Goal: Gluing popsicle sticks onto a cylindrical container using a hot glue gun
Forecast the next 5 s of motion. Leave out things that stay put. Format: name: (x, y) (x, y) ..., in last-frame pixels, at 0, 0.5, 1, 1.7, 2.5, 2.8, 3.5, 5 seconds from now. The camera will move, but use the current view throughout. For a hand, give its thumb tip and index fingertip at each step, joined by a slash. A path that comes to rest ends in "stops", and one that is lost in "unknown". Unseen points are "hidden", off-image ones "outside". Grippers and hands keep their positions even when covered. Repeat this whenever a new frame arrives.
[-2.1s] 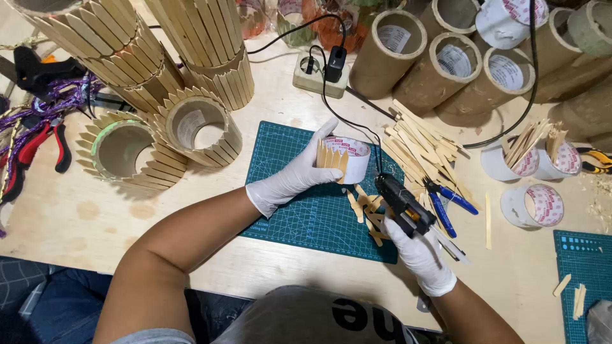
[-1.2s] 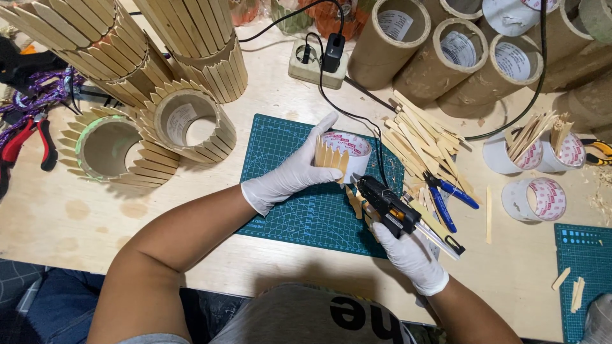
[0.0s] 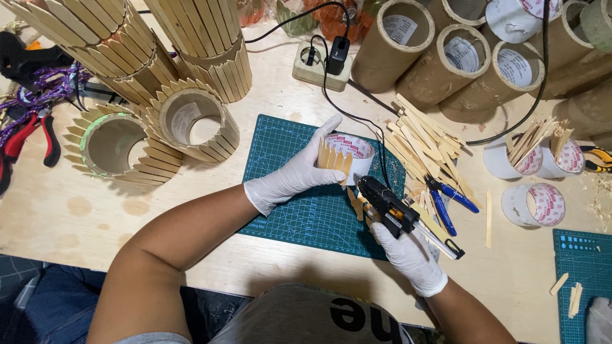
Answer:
black hot glue gun: (387, 204) (387, 203) (387, 204) (383, 203) (437, 24) (437, 35) stops
short pointed popsicle stick: hidden hidden hidden hidden (363, 204) (363, 204) (369, 199) (357, 165)
left hand: (345, 186)/(338, 122) (345, 185)/(337, 122) (345, 185)/(337, 122) (344, 184)/(335, 121) (340, 174)/(333, 116) (344, 172)/(333, 116) (342, 169)/(333, 116) (337, 167)/(335, 114)
right hand: (374, 208)/(374, 192) (374, 211)/(372, 195) (374, 210)/(373, 198) (375, 223)/(385, 202) (442, 47)/(461, 17) (408, 143)/(404, 138) (384, 206)/(375, 199) (352, 171)/(363, 146)

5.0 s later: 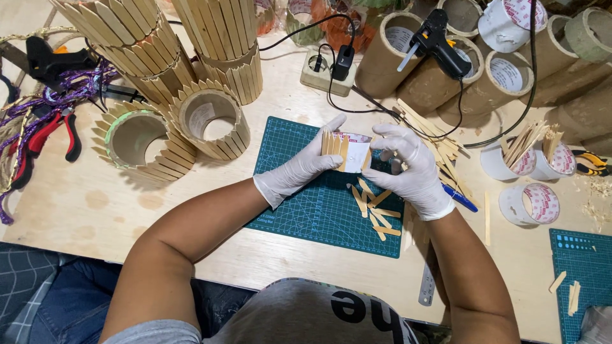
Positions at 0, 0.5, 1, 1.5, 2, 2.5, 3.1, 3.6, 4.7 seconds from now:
left hand: (348, 162)/(345, 115) (348, 168)/(344, 119) (349, 169)/(345, 118) (350, 168)/(345, 117) (350, 174)/(344, 120) stops
right hand: (362, 167)/(372, 143) (347, 177)/(360, 154) (351, 173)/(362, 150) (354, 173)/(364, 155) (355, 183)/(365, 142) (358, 183)/(361, 142) (361, 182)/(364, 145) (358, 182)/(364, 140) (352, 179)/(362, 141)

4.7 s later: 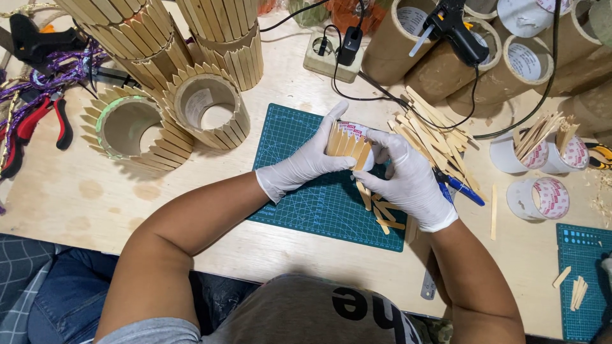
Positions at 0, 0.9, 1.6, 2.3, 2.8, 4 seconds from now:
black hot glue gun: (455, 29) (455, 29) (455, 29) (489, 28) (413, 176) (401, 179)
short pointed popsicle stick: (362, 156) (362, 156) (357, 153) (358, 150) stops
left hand: (355, 171)/(346, 107) (356, 170)/(344, 105) (354, 171)/(342, 106) (356, 161)/(346, 100) (357, 158)/(343, 96) (354, 154)/(345, 98)
right hand: (356, 173)/(367, 133) (360, 174)/(367, 132) (355, 177)/(356, 125) (485, 46)/(506, 4) (393, 194)/(388, 190) (390, 203)/(383, 201)

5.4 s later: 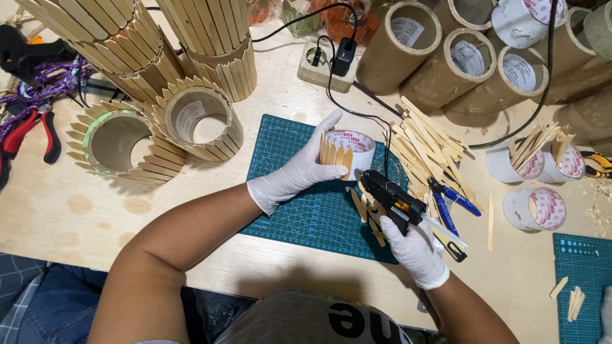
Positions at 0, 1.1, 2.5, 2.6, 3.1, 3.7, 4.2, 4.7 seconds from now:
black hot glue gun: (390, 197) (391, 197) (391, 196) (392, 197) (392, 198) (392, 198) (389, 198) (419, 170)
right hand: (386, 212)/(383, 199) (380, 211)/(385, 198) (384, 209)/(383, 198) (379, 209)/(376, 198) (383, 212)/(382, 200) (381, 211)/(380, 200) (376, 209)/(377, 200) (412, 188)/(421, 159)

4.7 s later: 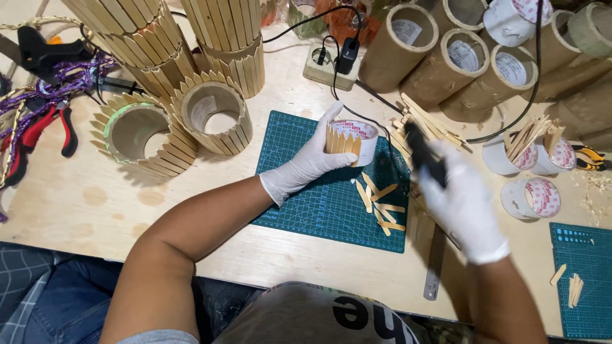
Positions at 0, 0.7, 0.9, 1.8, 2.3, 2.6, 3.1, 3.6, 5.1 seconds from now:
black hot glue gun: (424, 153) (435, 30) stops
short pointed popsicle stick: (357, 148) (356, 145) (354, 146) (349, 146) (348, 148) (347, 148) (346, 150) (348, 151) (346, 139)
short pointed popsicle stick: (370, 183) (370, 183) (369, 182) (387, 152) (384, 155) (380, 159) (379, 160) (380, 154) (374, 153)
left hand: (355, 162)/(339, 107) (354, 158)/(340, 104) (354, 159)/(340, 104) (352, 159)/(339, 105) (351, 159)/(343, 106) (350, 160)/(344, 106) (351, 159)/(351, 113) (351, 163)/(353, 115) (347, 146)/(350, 118)
right hand: (417, 172)/(425, 145) (403, 140)/(410, 131) (372, 184)/(371, 176) (385, 150)/(396, 130) (387, 150)/(394, 140) (388, 153)/(394, 148) (384, 147)/(387, 147) (386, 140)/(390, 140) (360, 168)/(375, 134)

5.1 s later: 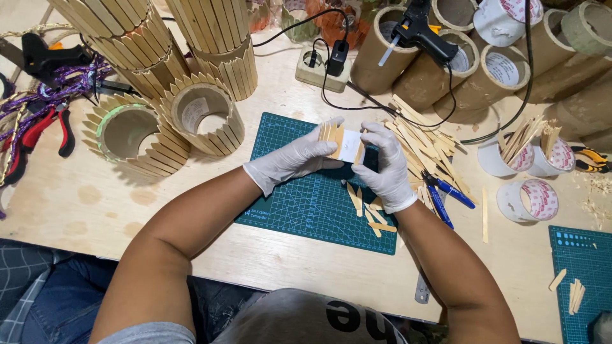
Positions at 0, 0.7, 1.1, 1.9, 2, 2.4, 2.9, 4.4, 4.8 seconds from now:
short pointed popsicle stick: (338, 140) (343, 154) stops
short pointed popsicle stick: (360, 153) (351, 164) (351, 162) stops
left hand: (338, 148)/(342, 120) (345, 165)/(341, 119) stops

